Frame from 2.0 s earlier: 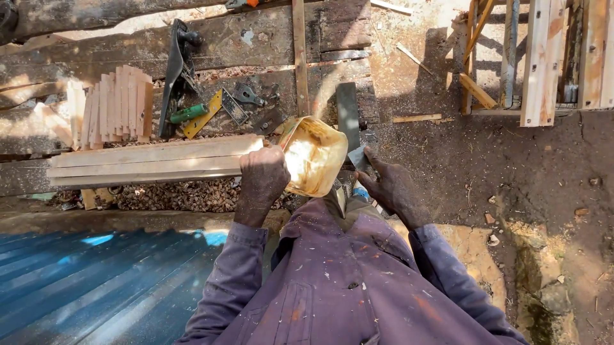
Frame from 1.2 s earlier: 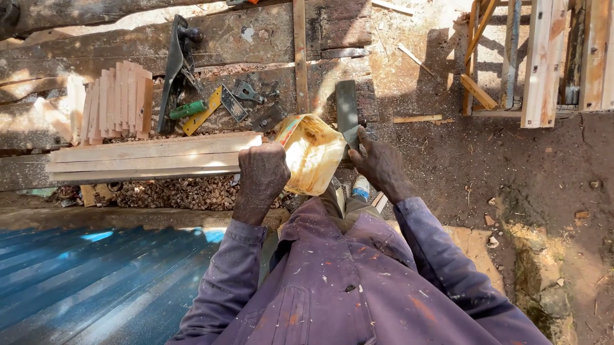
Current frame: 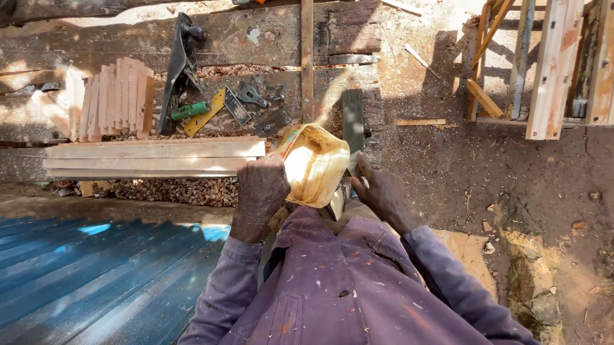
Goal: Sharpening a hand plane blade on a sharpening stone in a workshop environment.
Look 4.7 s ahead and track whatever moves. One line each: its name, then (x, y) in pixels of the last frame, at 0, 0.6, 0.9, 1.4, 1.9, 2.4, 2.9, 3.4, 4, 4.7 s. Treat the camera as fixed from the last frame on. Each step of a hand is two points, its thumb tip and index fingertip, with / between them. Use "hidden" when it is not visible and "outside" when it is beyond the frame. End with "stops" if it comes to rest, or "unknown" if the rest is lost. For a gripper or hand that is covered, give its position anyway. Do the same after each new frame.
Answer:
yellowish plastic container: (313, 165) (313, 156) (312, 155) (312, 151) (307, 146) (320, 54) (339, 26) (338, 32) stops
steel hand plane blade: (358, 168) (356, 165) (354, 126) (353, 125) (352, 120) (354, 117) (355, 123) (354, 127) (350, 152) (354, 172)
left hand: (278, 169)/(275, 172) (278, 162)/(273, 160) (275, 166)/(271, 163) (276, 156)/(274, 156) (270, 163)/(266, 167) (292, 70)/(288, 80) (313, 37)/(313, 43) (332, 146)/(348, 133) (336, 176)/(353, 156) (342, 204)/(351, 170)
right hand: (350, 177)/(357, 157) (351, 173)/(357, 155) (348, 142)/(356, 119) (350, 142)/(356, 121) (352, 134)/(357, 119) (351, 133)/(360, 115) (353, 136)/(360, 123) (352, 145)/(360, 125) (345, 167)/(354, 145) (348, 184)/(357, 161)

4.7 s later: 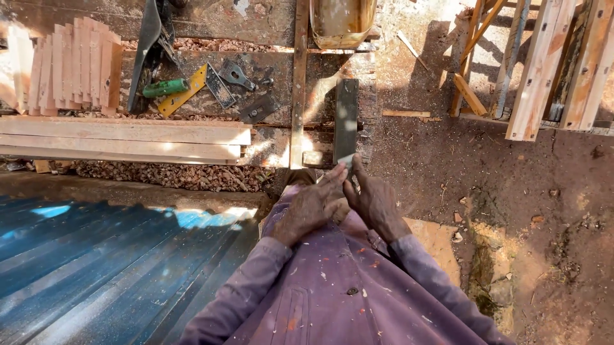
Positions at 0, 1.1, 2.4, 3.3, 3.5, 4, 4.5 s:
steel hand plane blade: (349, 168) (352, 141) (351, 173) (352, 127) (349, 165) stops
left hand: (336, 201)/(347, 166) (337, 167)/(354, 137) (337, 191)/(353, 163) (336, 153)/(352, 127) (333, 193)/(352, 160) (330, 191)/(352, 158) (328, 199)/(351, 161)
right hand: (343, 180)/(353, 156) (347, 156)/(356, 141) (346, 179)/(355, 158) (346, 143)/(357, 135) (347, 178)/(355, 154) stops

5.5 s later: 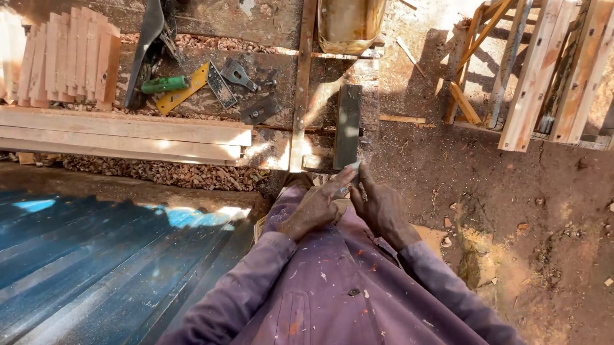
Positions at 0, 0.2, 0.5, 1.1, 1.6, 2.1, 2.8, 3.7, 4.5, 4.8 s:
steel hand plane blade: (354, 172) (360, 129) (355, 169) (354, 166) (387, 136) (356, 174) (355, 164) (354, 159) (355, 137) (349, 177)
left hand: (333, 196)/(358, 166) (339, 164)/(363, 130) (333, 194)/(361, 162) (336, 196)/(359, 161) (331, 144)/(344, 127) (346, 170)/(347, 179) (343, 183)/(361, 157) (346, 198)/(361, 156) (362, 192)/(362, 134) (354, 221)/(361, 164)
right hand: (353, 186)/(360, 163) (357, 144)/(363, 129) (353, 182)/(362, 159) (351, 180)/(361, 158) (369, 150)/(394, 126) (356, 205)/(368, 173) (347, 190)/(365, 163) (343, 178)/(358, 158) (348, 157)/(362, 145) (342, 196)/(356, 172)

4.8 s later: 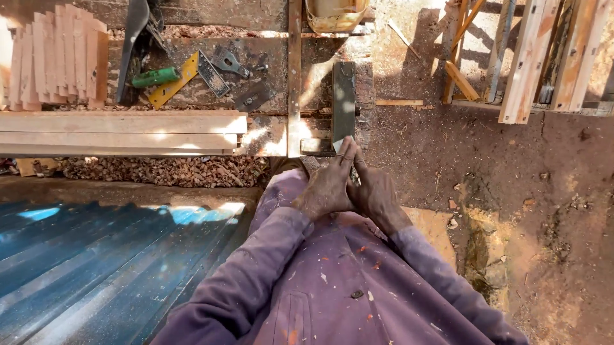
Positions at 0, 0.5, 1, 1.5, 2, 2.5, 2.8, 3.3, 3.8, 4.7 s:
steel hand plane blade: (346, 155) (347, 153) (347, 153) (347, 153) (348, 153) (348, 153) (352, 104) (355, 105) (354, 101) (350, 134)
left hand: (355, 199)/(358, 141) (365, 198)/(359, 137) (364, 196)/(355, 137) (360, 198)/(356, 136) (363, 199)/(358, 138) (368, 197)/(358, 136) (362, 145)/(365, 100) (370, 156)/(363, 104) (368, 149)/(365, 105) (372, 180)/(365, 124)
right hand: (341, 175)/(353, 150) (340, 171)/(352, 148) (342, 172)/(353, 147) (339, 170)/(351, 145) (340, 172)/(352, 146) (341, 172)/(351, 146) (345, 126)/(357, 115) (344, 128)/(356, 113) (348, 126)/(358, 113) (349, 157)/(357, 135)

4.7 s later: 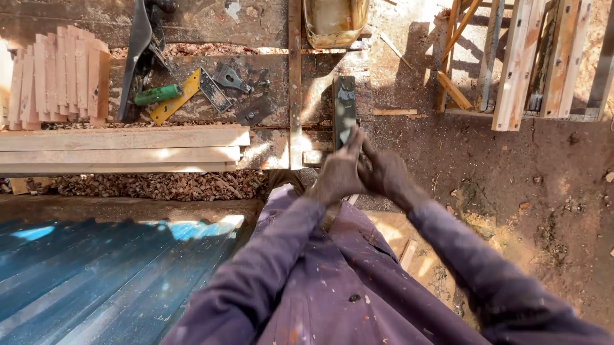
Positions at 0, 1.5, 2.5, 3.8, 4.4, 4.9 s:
steel hand plane blade: (353, 145) (350, 158) (354, 164) (356, 109) (357, 124) (358, 114)
left hand: (377, 190)/(367, 135) (370, 196)/(361, 142) (369, 199)/(364, 146) (364, 137)/(371, 96) (368, 159)/(374, 123) (378, 165)/(369, 102)
right hand: (353, 168)/(359, 145) (347, 177)/(355, 153) (350, 180)/(359, 157) (349, 131)/(359, 119) (351, 146)/(361, 126) (354, 137)/(364, 121)

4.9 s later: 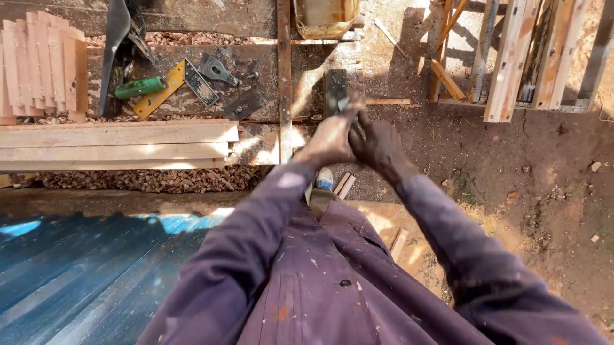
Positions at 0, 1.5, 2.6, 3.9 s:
steel hand plane blade: (352, 113) (351, 100) (352, 99) (355, 158)
left hand: (371, 166)/(363, 102) (354, 139)/(364, 86) (358, 130)/(368, 91) (356, 182)/(369, 138)
right hand: (348, 137)/(358, 120) (346, 127)/(356, 119) (347, 126)/(356, 112) (354, 176)/(364, 153)

